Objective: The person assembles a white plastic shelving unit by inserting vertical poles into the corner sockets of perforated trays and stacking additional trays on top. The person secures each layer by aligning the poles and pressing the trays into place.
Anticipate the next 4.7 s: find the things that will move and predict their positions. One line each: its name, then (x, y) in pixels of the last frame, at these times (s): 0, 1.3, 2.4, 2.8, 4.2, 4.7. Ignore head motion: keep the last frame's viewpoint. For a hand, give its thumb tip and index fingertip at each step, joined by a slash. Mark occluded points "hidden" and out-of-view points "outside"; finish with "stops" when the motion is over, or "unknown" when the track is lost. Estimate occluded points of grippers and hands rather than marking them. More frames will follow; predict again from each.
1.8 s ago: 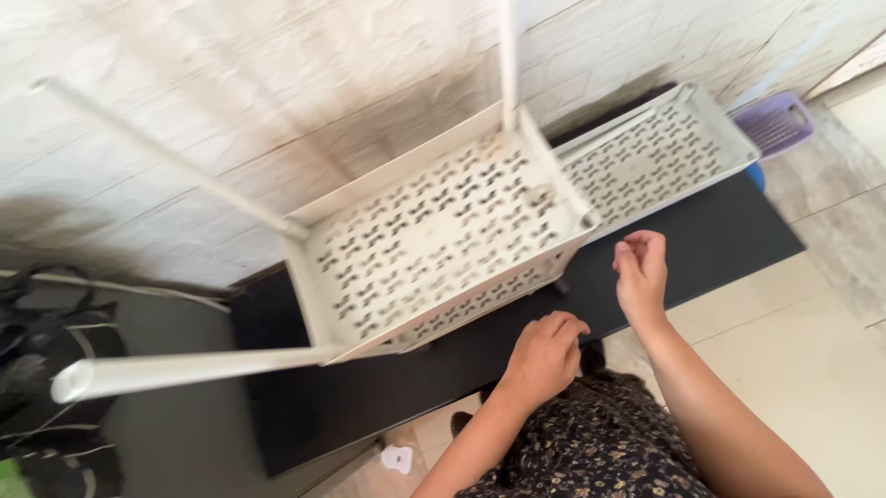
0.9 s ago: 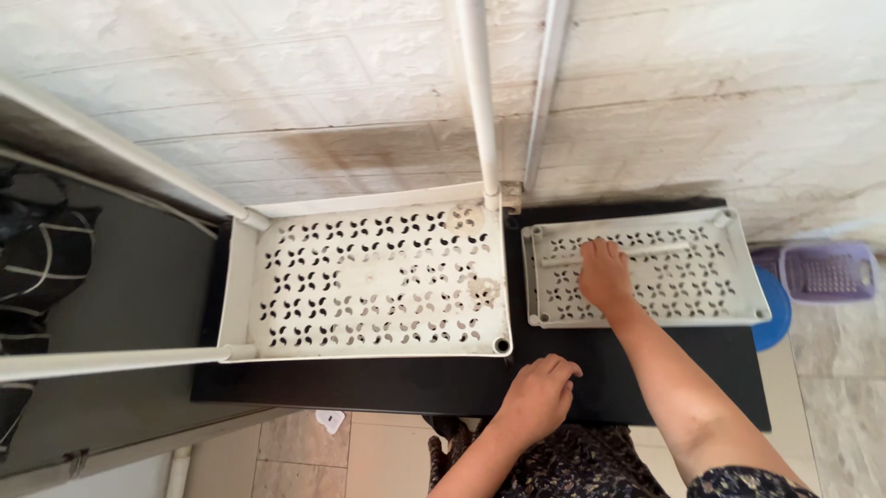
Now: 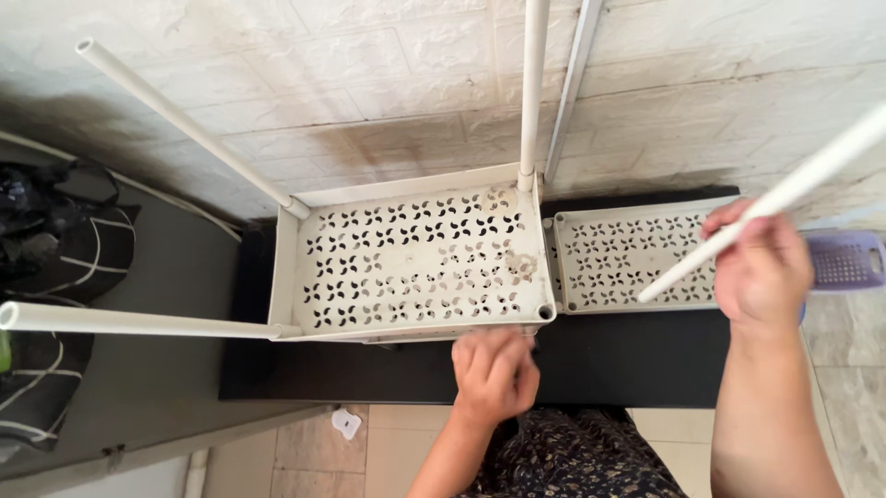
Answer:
white plastic shelving unit: (413, 263) (408, 273) (411, 271) (404, 287) stops
white plastic pole: (775, 201) (574, 285) (571, 297) (553, 282) stops
white perforated tray: (648, 259) (648, 259) (648, 259) (648, 259) (760, 342) (810, 497)
left hand: (522, 350)/(526, 337) (535, 334)/(530, 324) (537, 331)/(529, 326) (563, 383)/(573, 378) (617, 362)/(648, 350) outside
right hand: (747, 223)/(728, 226) (558, 297)/(556, 284) (582, 326)/(551, 325) (626, 318)/(594, 286) (715, 384)/(685, 363) outside

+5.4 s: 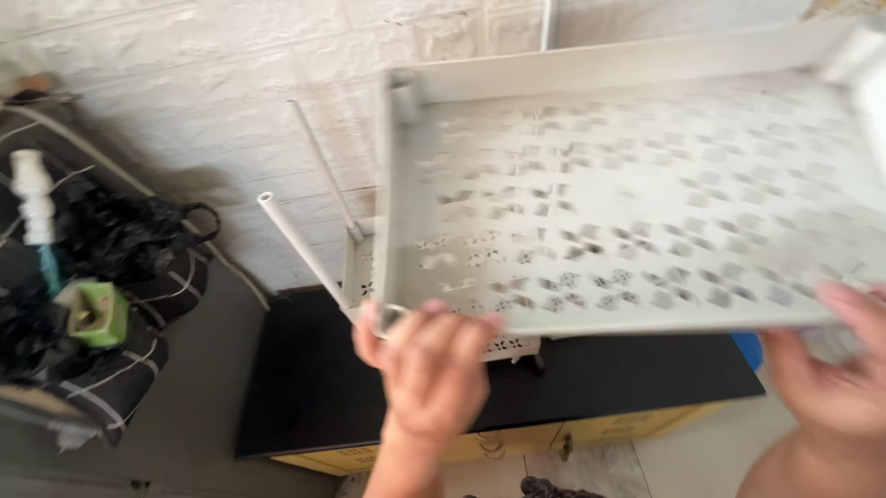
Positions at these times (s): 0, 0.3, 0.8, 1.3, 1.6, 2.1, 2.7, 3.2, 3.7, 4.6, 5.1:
white plastic pole: (574, 219) (574, 219) (574, 219) (574, 219) (574, 219) (574, 219) (582, 203) (581, 205) (556, 237) stops
white perforated tray: (630, 201) (483, 163) (426, 124) (427, 116) (420, 109) (417, 113) (417, 118) (413, 122) (404, 111) (366, 117) (337, 115)
left hand: (498, 323)/(490, 324) (379, 283)/(373, 269) (305, 220)/(297, 181) (304, 208)/(299, 163) (298, 202)/(297, 165) (328, 203)/(309, 168) (576, 208)/(589, 192) (576, 211)/(586, 196) (503, 229)/(505, 202) (284, 225)/(281, 210) (294, 231)/(293, 220)

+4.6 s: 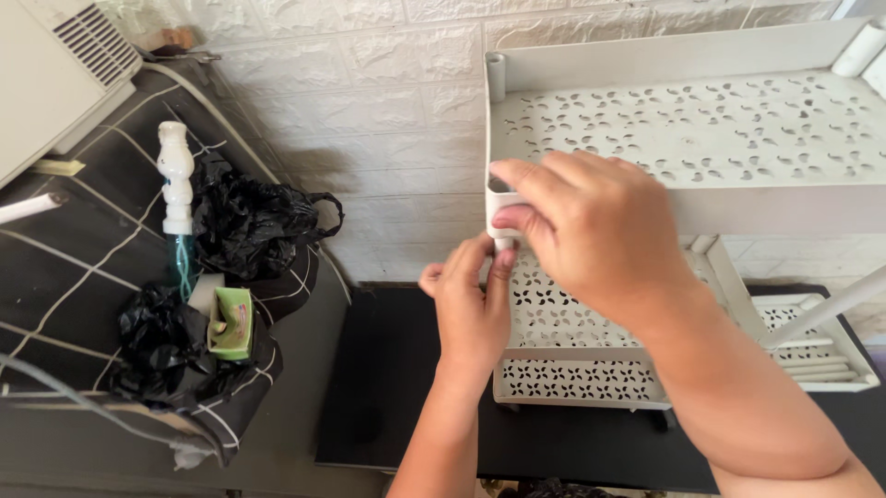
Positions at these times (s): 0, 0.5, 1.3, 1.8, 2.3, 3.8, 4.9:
white plastic shelving unit: (581, 332) (581, 332) (581, 332) (581, 332) (633, 311) (602, 335) (624, 350)
white plastic pole: (828, 308) (828, 308) (828, 308) (828, 308) (848, 299) (627, 342) (546, 320)
white perforated tray: (692, 136) (665, 131) (686, 137) (708, 138) (736, 122) (635, 156) (703, 152)
left hand: (509, 249)/(503, 230) (515, 256)/(509, 241) (520, 264)/(506, 246) (616, 304)/(632, 264) (637, 269)/(614, 201) (660, 370)/(644, 326) (563, 332)/(530, 283)
right hand: (492, 215)/(501, 176) (493, 217)/(500, 177) (506, 214)/(510, 207) outside outside (840, 233)/outside (833, 284)/(873, 253)

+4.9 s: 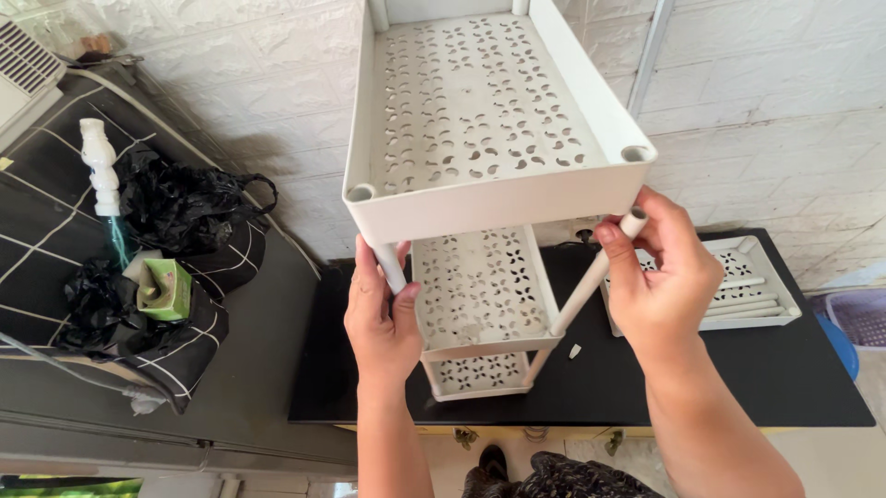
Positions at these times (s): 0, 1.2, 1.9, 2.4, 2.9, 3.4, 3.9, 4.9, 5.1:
white plastic shelving unit: (480, 297) (545, 320) (545, 320) (456, 283) (498, 258) (512, 252) (491, 254) (464, 242) (464, 242)
white perforated tray: (485, 111) (502, 115) (492, 107) (498, 110) (458, 110) (454, 118) (437, 117) (461, 106) (457, 105)
left hand: (411, 282)/(362, 239) (571, 210)/(588, 169) (552, 233)/(593, 179) (567, 254)/(580, 191) (423, 233)/(426, 195) (486, 250)/(457, 231) (432, 239)/(429, 189) (590, 159)/(628, 110) (590, 153)/(625, 101)
right hand: (603, 220)/(629, 190) (613, 256)/(590, 238) (633, 233)/(631, 184) (631, 251)/(649, 195) (556, 282)/(543, 266) (602, 141)/(615, 116) (589, 166)/(596, 167) (605, 230)/(596, 225) (605, 229)/(599, 227)

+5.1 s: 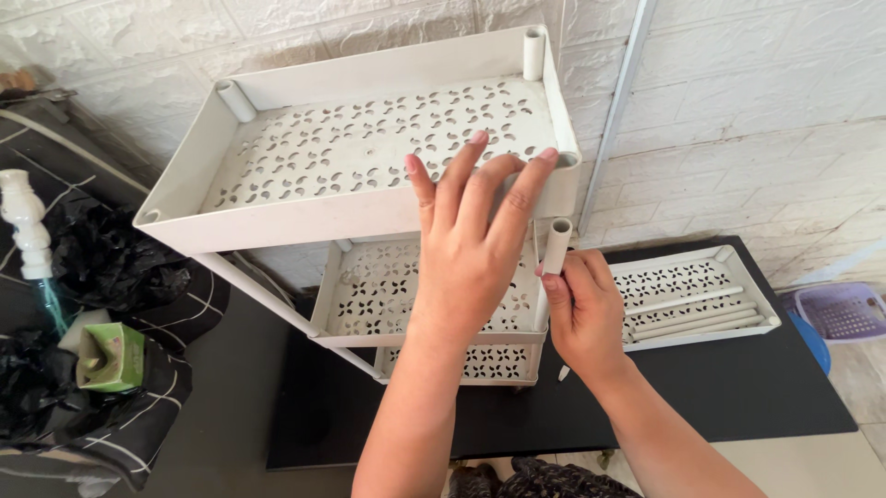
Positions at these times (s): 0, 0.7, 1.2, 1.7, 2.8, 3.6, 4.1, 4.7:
white perforated tray: (371, 149) (368, 155) (361, 152) (368, 153) (366, 170) (371, 164) stops
white plastic pole: (682, 300) (682, 300) (682, 300) (682, 300) (682, 300) (682, 300) (682, 300) (707, 309)
left hand: (516, 199)/(543, 146) (518, 204)/(544, 145) (516, 207)/(542, 155) (519, 224)/(558, 165) (529, 230)/(534, 191) (629, 409)/(650, 403) (632, 397)/(639, 384) (640, 380)/(641, 364)
right hand: (548, 271)/(544, 266) (543, 268)/(540, 263) (543, 266)/(539, 263) (565, 270)/(538, 287) (531, 223)/(552, 188) (698, 345)/(694, 344) (667, 336)/(659, 320) (658, 329)/(648, 323)

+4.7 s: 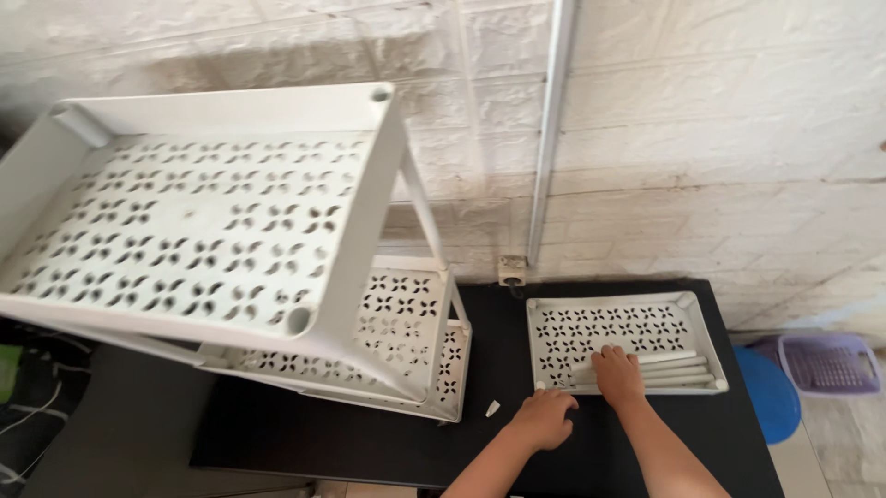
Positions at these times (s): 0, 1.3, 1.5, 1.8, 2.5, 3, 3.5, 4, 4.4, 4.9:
white perforated tray: (194, 221) (194, 221) (194, 221) (182, 209) (206, 206) (204, 198) (221, 189) (224, 186) (222, 193) (243, 192)
white plastic pole: (644, 360) outside outside hidden outside outside outside outside (183, 13) (235, 168)
left hand: (567, 424)/(573, 406) (386, 484)/(367, 435) (322, 463)/(283, 411) (337, 366)/(271, 297) (367, 346)/(324, 286) (360, 333)/(320, 285) (373, 321)/(338, 301) (380, 333)/(287, 275) (369, 332)/(287, 263) (503, 497)/(496, 483)
right hand: (601, 365)/(592, 357) (417, 475)/(413, 439) (395, 468)/(390, 420) (430, 353)/(432, 302) (334, 244)/(349, 238) (324, 221)/(357, 231) (345, 245)/(374, 233) (361, 260)/(355, 246) (366, 263)/(362, 248) (507, 376)/(501, 368)

